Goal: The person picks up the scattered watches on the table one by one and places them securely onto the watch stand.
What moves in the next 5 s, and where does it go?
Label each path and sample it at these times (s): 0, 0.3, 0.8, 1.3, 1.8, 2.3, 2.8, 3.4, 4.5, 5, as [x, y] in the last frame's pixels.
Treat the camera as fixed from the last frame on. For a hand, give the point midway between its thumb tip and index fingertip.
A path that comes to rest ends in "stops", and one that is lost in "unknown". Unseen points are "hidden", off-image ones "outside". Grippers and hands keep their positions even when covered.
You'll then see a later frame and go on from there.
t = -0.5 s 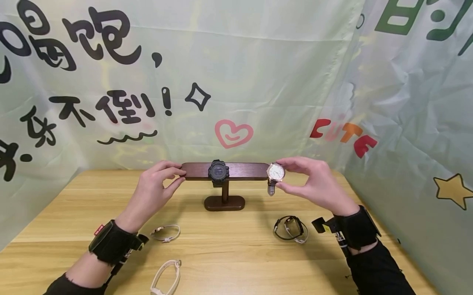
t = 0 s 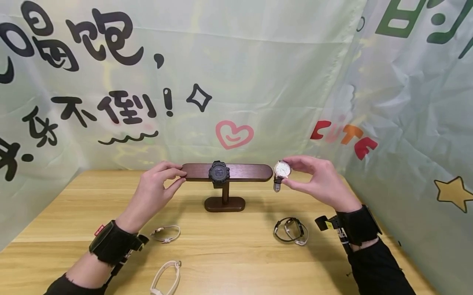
white-faced watch with dark strap: [282, 171] [278, 170] [273, 170] [267, 172] [261, 172] [252, 172] [242, 171] [237, 171] stops
right hand: [287, 173] [284, 172] [279, 171] [273, 173] [267, 173] [258, 173] [248, 173] [242, 173] stops

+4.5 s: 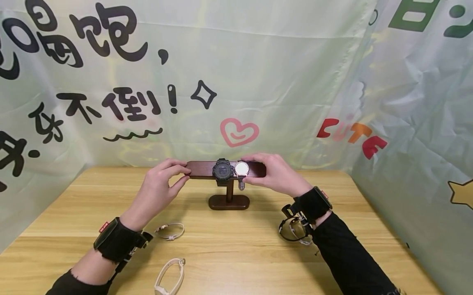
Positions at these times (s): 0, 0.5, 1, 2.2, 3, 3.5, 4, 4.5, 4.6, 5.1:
left hand: [192, 176] [192, 176] [192, 176] [190, 191] [185, 230] [184, 253] [191, 272] [186, 261] [185, 259] [187, 254]
right hand: [246, 171] [246, 171] [249, 170] [251, 182] [233, 212] [230, 223] [254, 224] [287, 230] [291, 231] [298, 234]

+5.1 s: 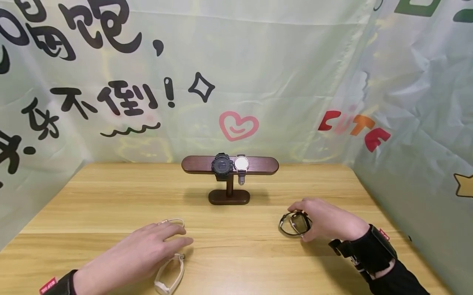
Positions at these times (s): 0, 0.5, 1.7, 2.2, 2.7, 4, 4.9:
black analog watch with slim strap: [293, 223] [293, 223] [286, 217] [277, 218] [264, 220] [222, 213] [209, 205]
left hand: [187, 251] [190, 249] [189, 247] [195, 237] [210, 224] [221, 209] [207, 192]
right hand: [299, 229] [299, 228] [292, 221] [283, 219] [269, 221] [224, 216] [222, 215]

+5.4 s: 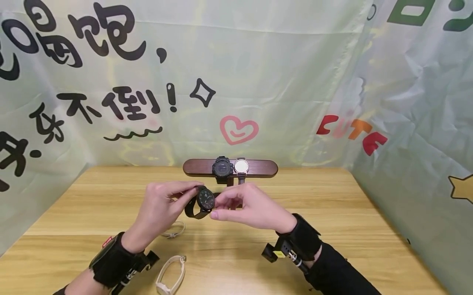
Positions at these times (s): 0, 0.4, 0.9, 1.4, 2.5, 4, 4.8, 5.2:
black analog watch with slim strap: [204, 201] [202, 197] [201, 196] [202, 196] [204, 193] [182, 180] [171, 167] [182, 165]
left hand: [201, 188] [200, 186] [202, 185] [205, 188] [209, 196] [187, 181] [176, 168] [185, 167]
right hand: [216, 216] [214, 211] [214, 210] [214, 210] [215, 207] [261, 171] [272, 170] [272, 170]

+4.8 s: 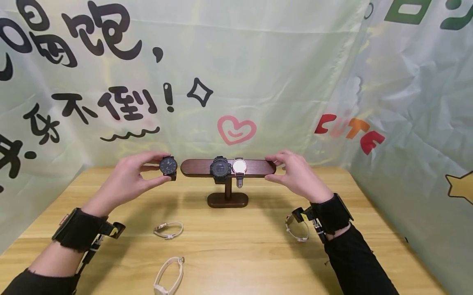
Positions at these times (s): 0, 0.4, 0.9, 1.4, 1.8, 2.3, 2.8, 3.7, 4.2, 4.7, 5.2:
black analog watch with slim strap: [169, 167] [180, 165] [186, 167] [192, 167] [200, 167] stops
left hand: [173, 168] [183, 167] [190, 169] [197, 169] [203, 169] [206, 168] [207, 169] [207, 169] [201, 166] [191, 165] [176, 182]

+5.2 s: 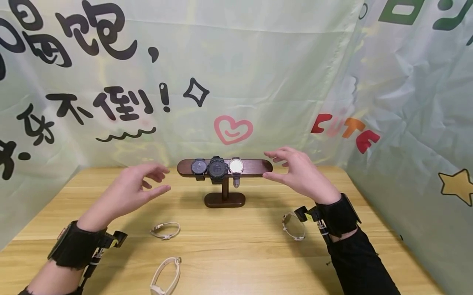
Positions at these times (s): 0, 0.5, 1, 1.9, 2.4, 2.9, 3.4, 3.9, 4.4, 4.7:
left hand: [173, 182] [169, 211] [167, 227] [168, 232] [171, 230] [168, 236] [168, 235] [168, 236] [166, 237] [169, 230]
right hand: [268, 166] [263, 170] [250, 185] [229, 213] [228, 216] [228, 216] [228, 218] [228, 220] stops

